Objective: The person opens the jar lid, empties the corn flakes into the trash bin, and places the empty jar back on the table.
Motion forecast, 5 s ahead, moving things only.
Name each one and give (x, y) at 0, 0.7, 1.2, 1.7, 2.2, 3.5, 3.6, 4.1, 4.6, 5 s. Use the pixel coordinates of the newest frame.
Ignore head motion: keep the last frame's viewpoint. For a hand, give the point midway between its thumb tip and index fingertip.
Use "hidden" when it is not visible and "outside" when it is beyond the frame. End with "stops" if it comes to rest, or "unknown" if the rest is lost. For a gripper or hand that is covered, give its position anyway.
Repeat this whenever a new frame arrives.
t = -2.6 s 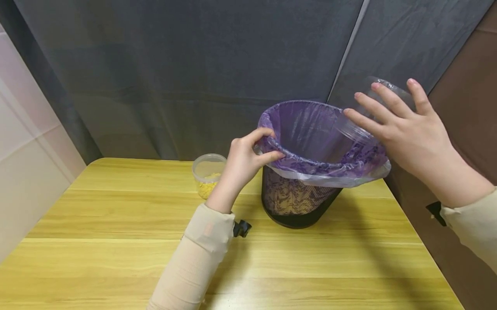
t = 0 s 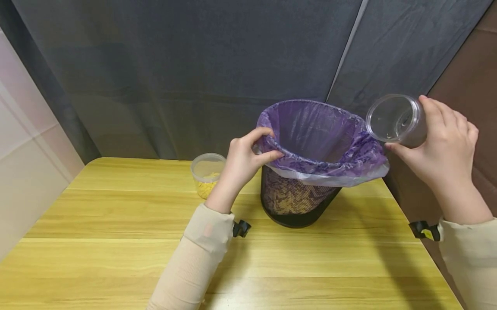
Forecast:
empty clear plastic jar: (398, 121) (403, 128) (407, 136) (405, 147) (402, 155) (391, 182) (390, 184) (385, 191) (380, 196) (377, 199)
right hand: (391, 124) (395, 131) (398, 137) (397, 144) (393, 155) (380, 182) (379, 184) (377, 191) (372, 195) (369, 198)

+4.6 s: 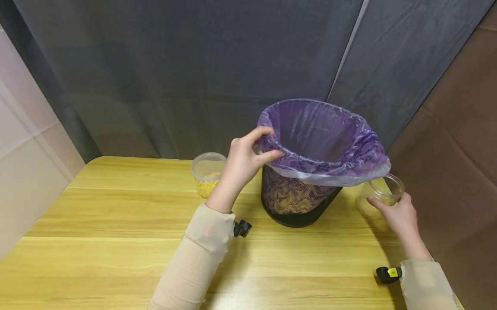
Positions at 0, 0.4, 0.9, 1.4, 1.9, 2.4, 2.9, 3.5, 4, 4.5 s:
left hand: (268, 145) (268, 145) (268, 145) (268, 144) (268, 142) (256, 140) (242, 147) (214, 153) (199, 153) (198, 160)
right hand: (373, 194) (370, 198) (370, 200) (370, 199) (378, 194) (380, 184) (374, 185) (356, 192) (331, 197) (294, 199)

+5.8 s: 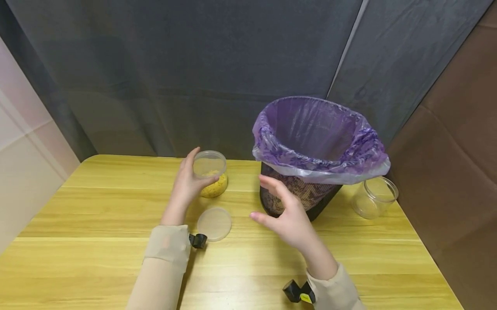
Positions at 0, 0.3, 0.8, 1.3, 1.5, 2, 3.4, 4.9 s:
clear jar of corn flakes: (211, 176) (210, 176) (209, 177) (210, 181) (213, 184) (215, 190) (230, 210) (256, 232)
translucent round jar lid: (209, 164) (208, 164) (207, 164) (210, 167) (212, 170) (216, 176) (233, 195) (258, 220)
left hand: (199, 162) (198, 161) (196, 161) (197, 162) (200, 164) (205, 167) (223, 184) (248, 217)
right hand: (244, 195) (241, 196) (237, 199) (237, 200) (236, 200) (234, 203) (233, 206) (251, 225)

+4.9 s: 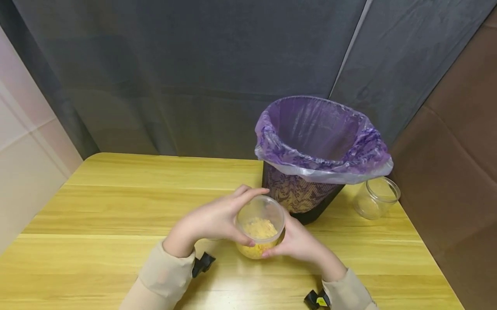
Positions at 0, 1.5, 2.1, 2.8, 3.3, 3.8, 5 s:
clear jar of corn flakes: (259, 230) (264, 240) stops
translucent round jar lid: (261, 219) (264, 232) stops
left hand: (249, 216) (256, 230) (263, 237) (263, 240) (267, 231) (264, 230) (259, 241)
right hand: (253, 225) (258, 236) stops

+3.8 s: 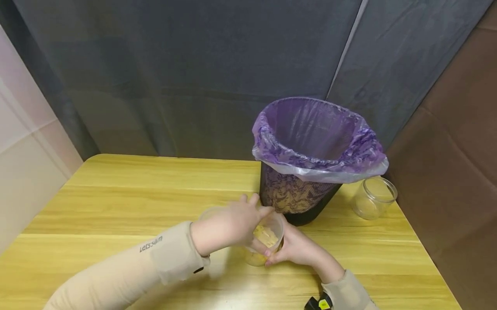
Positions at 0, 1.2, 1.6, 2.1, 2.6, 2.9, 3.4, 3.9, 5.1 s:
left hand: (261, 229) (257, 240) (260, 235) (261, 232) (257, 241) (256, 241) (260, 242) (264, 236) (265, 242)

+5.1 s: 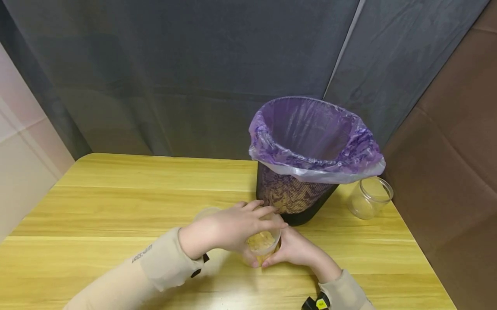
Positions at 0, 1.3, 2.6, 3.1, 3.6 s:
left hand: (261, 243) (259, 241) (262, 236) (264, 230) (258, 227)

